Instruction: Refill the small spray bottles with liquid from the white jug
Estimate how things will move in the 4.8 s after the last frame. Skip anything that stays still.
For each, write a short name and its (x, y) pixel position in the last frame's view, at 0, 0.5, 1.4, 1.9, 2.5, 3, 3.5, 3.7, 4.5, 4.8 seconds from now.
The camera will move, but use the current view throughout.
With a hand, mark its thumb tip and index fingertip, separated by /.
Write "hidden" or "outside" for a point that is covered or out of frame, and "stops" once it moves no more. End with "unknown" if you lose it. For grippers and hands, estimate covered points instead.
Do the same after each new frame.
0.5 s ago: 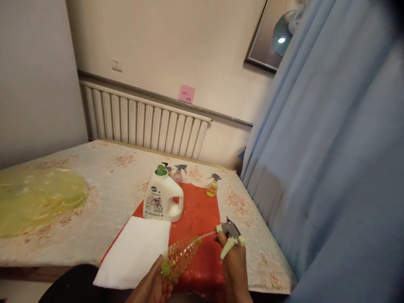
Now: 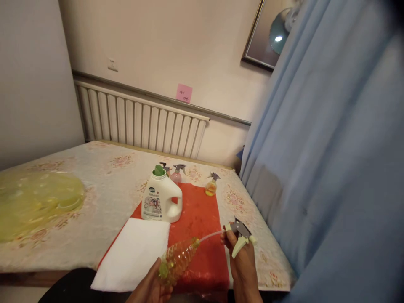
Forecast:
clear yellow ribbed bottle: (178, 258) (175, 247) (177, 226) (176, 221) (170, 227) (167, 225) (176, 220) (174, 215) (163, 211) (166, 214)
grey and cream spray head with tube: (241, 231) (234, 212) (182, 199) (175, 203) stops
white jug with green spout: (160, 199) (160, 199) (160, 199) (160, 199) (158, 200) (152, 192) (185, 180) (206, 199) (209, 220) (206, 224)
left hand: (165, 256)/(177, 263) (165, 243)/(176, 245) (167, 221)/(177, 222) (165, 220)/(175, 215) (161, 222)/(171, 221) (158, 222)/(171, 220) (162, 216)/(174, 217) (162, 213)/(173, 216) (155, 223)/(168, 204) (157, 229)/(170, 207)
right hand: (228, 228)/(229, 225) (230, 214)/(232, 216) (190, 207)/(192, 207) unknown

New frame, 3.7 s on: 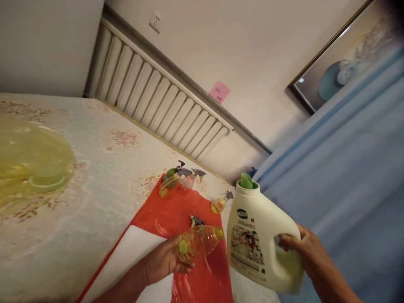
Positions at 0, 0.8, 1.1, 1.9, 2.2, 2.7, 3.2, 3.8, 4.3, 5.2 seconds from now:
clear yellow ribbed bottle: (199, 242) (195, 238) (198, 243) (200, 275) (198, 281) stops
white jug with green spout: (259, 242) (255, 270) (252, 275) outside outside outside outside outside outside outside
left hand: (183, 234)/(196, 242) (187, 257)/(198, 226) (190, 269)/(200, 232) (187, 298)/(199, 256) (188, 302)/(201, 263) (183, 299)/(199, 261) stops
right hand: (277, 235)/(279, 236) (275, 273)/(276, 274) (274, 280)/(274, 280) unknown

